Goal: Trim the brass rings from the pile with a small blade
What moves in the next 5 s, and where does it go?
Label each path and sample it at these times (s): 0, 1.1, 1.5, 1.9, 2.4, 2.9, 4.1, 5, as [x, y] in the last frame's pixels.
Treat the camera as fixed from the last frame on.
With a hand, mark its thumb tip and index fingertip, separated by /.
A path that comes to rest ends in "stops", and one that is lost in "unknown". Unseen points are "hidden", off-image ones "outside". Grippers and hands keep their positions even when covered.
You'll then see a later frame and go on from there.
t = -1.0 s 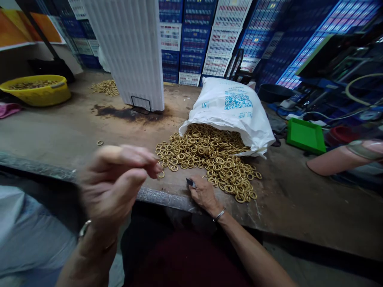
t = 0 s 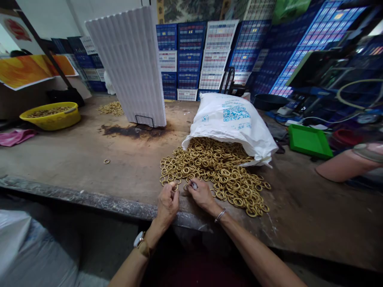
small trimming blade: [193, 185] [212, 198] [205, 211] [202, 212] [200, 210] [212, 191] [219, 196] [217, 195]
small bunch of brass rings: [174, 187] [203, 211] [199, 208] [198, 207] [197, 208] [193, 211] [206, 202] [204, 206]
left hand: [177, 190]/[178, 183] [205, 214]/[204, 218] [201, 207]/[200, 211] [200, 208]/[199, 211] [199, 210]/[198, 216] [192, 206]/[192, 211] [208, 202]/[206, 206] [202, 206]/[203, 212]
right hand: [189, 186]/[189, 187] [203, 202]/[204, 206] [209, 216]/[202, 216] [208, 217]/[201, 215] [206, 211]/[201, 209] [213, 195]/[214, 193] [210, 200]/[212, 203] [208, 199]/[207, 203]

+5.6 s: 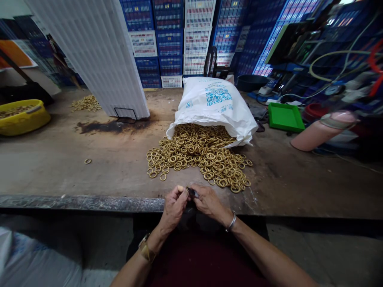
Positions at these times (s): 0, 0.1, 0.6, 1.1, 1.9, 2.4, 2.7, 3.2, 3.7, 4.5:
small trimming blade: [193, 193] [194, 188] [248, 189] [202, 172] [211, 171] [208, 172] [207, 173] [205, 171] [198, 182] [201, 170]
small bunch of brass rings: [187, 192] [189, 192] [182, 201] [182, 203] [200, 180] [198, 180] [197, 180] [196, 181] [192, 182] [182, 191]
left hand: [188, 190]/[187, 198] [191, 194]/[190, 202] [187, 190]/[187, 191] [185, 188]/[186, 195] [199, 183]/[201, 179] [198, 182]/[200, 179] [199, 180]/[201, 180] [197, 179]/[196, 182] [193, 179]/[192, 181] [186, 180]/[186, 182]
right hand: [196, 195]/[191, 197] [195, 193]/[190, 193] [239, 188]/[245, 179] [204, 176]/[202, 172] [201, 174]/[204, 176] [200, 172]/[201, 177] [198, 172]/[200, 178] [195, 171]/[197, 177] [199, 184]/[196, 186] [197, 170]/[196, 173]

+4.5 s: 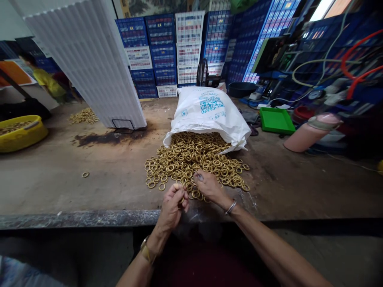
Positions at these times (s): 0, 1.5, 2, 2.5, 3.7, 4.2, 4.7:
small trimming blade: [199, 178] [192, 184] [194, 188] [193, 189] [197, 185] [193, 190] [196, 188]
right hand: [195, 178]/[194, 182] [182, 188]/[183, 190] [189, 190]/[186, 191] [189, 193]/[185, 195] [190, 185]/[189, 182] [186, 193]/[185, 188] [188, 189]/[189, 190]

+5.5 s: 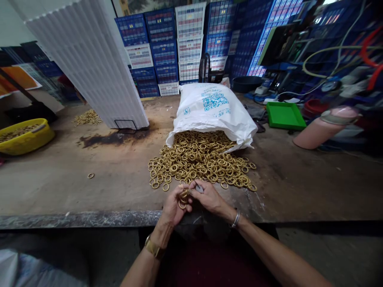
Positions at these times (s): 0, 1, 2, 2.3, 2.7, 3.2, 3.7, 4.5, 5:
small trimming blade: [199, 189] [198, 189] [201, 183] [205, 183] [205, 186] [205, 195] [198, 202] [203, 193] [205, 190]
small bunch of brass rings: [183, 199] [186, 201] [188, 194] [189, 202] [190, 206] [190, 207] [188, 208] hidden hidden
left hand: [185, 189]/[188, 187] [187, 189]/[189, 190] [191, 193]/[192, 191] [191, 192]/[191, 190] [194, 196]/[193, 195] [194, 200]/[190, 196] [191, 199]/[188, 197] [192, 229]/[191, 231] [207, 248]/[207, 244]
right hand: [189, 191]/[191, 193] [191, 191]/[187, 187] [192, 186]/[195, 190] [195, 186]/[195, 188] [195, 193]/[196, 194] [200, 196]/[197, 197] [201, 203]/[197, 205] [202, 195]/[199, 191] [205, 193]/[202, 189]

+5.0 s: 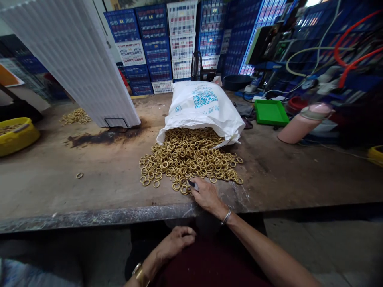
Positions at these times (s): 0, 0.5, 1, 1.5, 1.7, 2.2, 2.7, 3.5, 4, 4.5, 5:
small trimming blade: [194, 185] [199, 185] [200, 186] [196, 194] [194, 195] [199, 183] [202, 183] [204, 185] [200, 183] [203, 184] [195, 196]
small bunch of brass rings: hidden [190, 190] [191, 190] [190, 191] [188, 192] [194, 200] [180, 201] [192, 191] [191, 190] [192, 192] [188, 194]
left hand: [195, 239]/[195, 236] [187, 187]/[188, 188] [192, 191]/[193, 194] [190, 192]/[191, 195] [190, 192]/[190, 197] [192, 204]/[193, 208] [179, 196]/[181, 193] [190, 187]/[191, 190] [191, 191]/[191, 196] [188, 194]/[188, 195] [190, 196]/[188, 199]
right hand: [194, 188]/[191, 184] [193, 186]/[193, 186] [193, 186]/[194, 189] [197, 196]/[194, 198] [198, 197]/[193, 198] [199, 184]/[196, 184] [202, 188]/[200, 182] [195, 188]/[195, 192] [191, 186]/[194, 191] [195, 185]/[195, 190] [195, 198]/[192, 203]

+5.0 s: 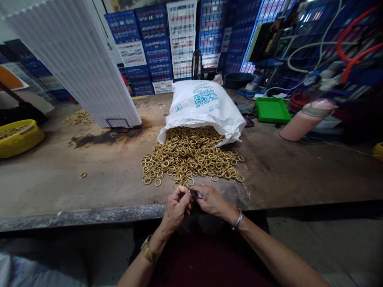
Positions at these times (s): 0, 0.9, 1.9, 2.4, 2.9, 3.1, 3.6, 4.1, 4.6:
small trimming blade: [196, 194] [202, 185] [202, 183] [201, 190] [196, 192] [206, 181] [191, 178] [197, 183] [197, 183]
small bunch of brass rings: [189, 192] [179, 198] [192, 190] [193, 191] [191, 193] [189, 195] [178, 204] [183, 197] [187, 189]
left hand: [190, 194]/[189, 196] [177, 188]/[182, 192] [194, 191]/[193, 195] [190, 189]/[192, 195] [191, 193]/[191, 201] [188, 195]/[188, 201] [181, 194]/[182, 191] [184, 185]/[186, 187] [190, 190]/[193, 192]
right hand: [196, 196]/[194, 201] [202, 190]/[200, 184] [192, 187]/[195, 190] [198, 192]/[196, 196] [201, 194]/[196, 194] [206, 184]/[202, 183] [193, 182]/[191, 179] [193, 184]/[191, 184] [189, 185]/[192, 191]

